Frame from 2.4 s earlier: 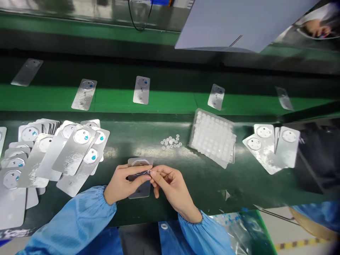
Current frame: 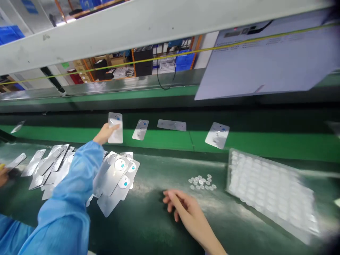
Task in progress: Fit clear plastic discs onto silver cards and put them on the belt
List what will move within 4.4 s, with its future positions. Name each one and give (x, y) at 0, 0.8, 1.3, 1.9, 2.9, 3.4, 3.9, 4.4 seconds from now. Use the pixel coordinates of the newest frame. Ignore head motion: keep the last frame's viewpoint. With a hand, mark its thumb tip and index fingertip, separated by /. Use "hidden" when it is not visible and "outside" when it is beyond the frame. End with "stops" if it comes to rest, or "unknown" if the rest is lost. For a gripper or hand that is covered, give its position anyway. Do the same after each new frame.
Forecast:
silver card: hidden (158, 207) (157, 208) (159, 208) (163, 211) outside outside outside
silver card: (141, 130) (141, 130) (141, 130) (141, 130) (141, 130) (132, 128) (123, 127) (159, 200)
right hand: (165, 192)/(160, 195) (175, 200)/(164, 191) (169, 198)/(165, 195) unknown

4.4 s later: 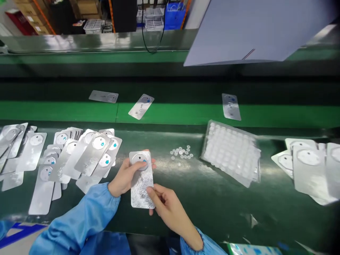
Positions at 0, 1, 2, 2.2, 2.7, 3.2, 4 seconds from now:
silver card: (142, 179) (141, 186) (141, 186) (141, 186) (138, 186) stops
left hand: (148, 162)/(148, 152) (144, 162)/(155, 164) (154, 173)/(150, 179) (154, 173)/(152, 179) (148, 174)/(148, 181) (150, 174)/(150, 178) (151, 176)/(150, 182)
right hand: (147, 190)/(148, 206) (153, 173)/(150, 173) (161, 177)/(157, 170) (159, 180)/(150, 172) (155, 178)/(149, 175) (157, 177)/(151, 172) (156, 180)/(149, 175)

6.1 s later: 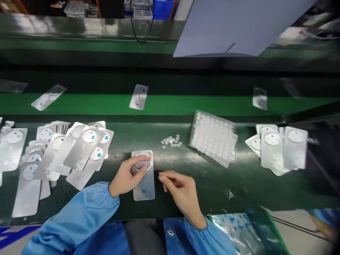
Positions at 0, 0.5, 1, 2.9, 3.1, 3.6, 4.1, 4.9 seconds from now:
silver card: (143, 176) (139, 173) (139, 175) (108, 90) stops
silver card: (49, 97) (49, 97) (49, 97) (60, 89) (119, 148) (138, 169) (138, 169) (135, 171)
left hand: (148, 167)/(150, 160) (152, 171)/(153, 167) (151, 173)/(154, 161) (87, 102)/(87, 108) (130, 145)/(132, 145) (145, 155)/(144, 159) (147, 159)/(147, 166) (145, 157)/(145, 171)
right hand: (160, 178)/(158, 180) (153, 167)/(153, 170) (152, 167)/(151, 173) (132, 156)/(128, 156) (128, 156)/(126, 169) (149, 175)/(145, 178) (152, 164)/(144, 157) (152, 163)/(145, 160)

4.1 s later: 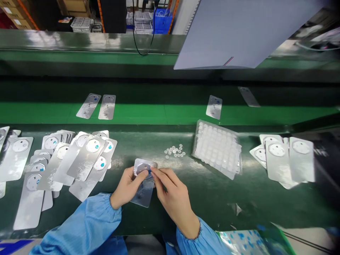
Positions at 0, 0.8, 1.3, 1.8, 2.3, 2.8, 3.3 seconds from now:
silver card: (143, 183) (140, 185) (138, 185) (149, 188) (155, 192) (158, 196) (197, 187)
left hand: (151, 171)/(151, 177) (149, 169)/(148, 182) (144, 165)/(150, 170) (151, 169)/(154, 173) (152, 176)/(151, 166) (150, 172)/(153, 174) (136, 166)/(132, 177)
right hand: (156, 176)/(147, 168) (156, 175)/(149, 171) (185, 180)/(184, 183) (221, 202)/(219, 197) (157, 188)/(151, 184) (157, 191)/(151, 187) (195, 182)/(185, 181)

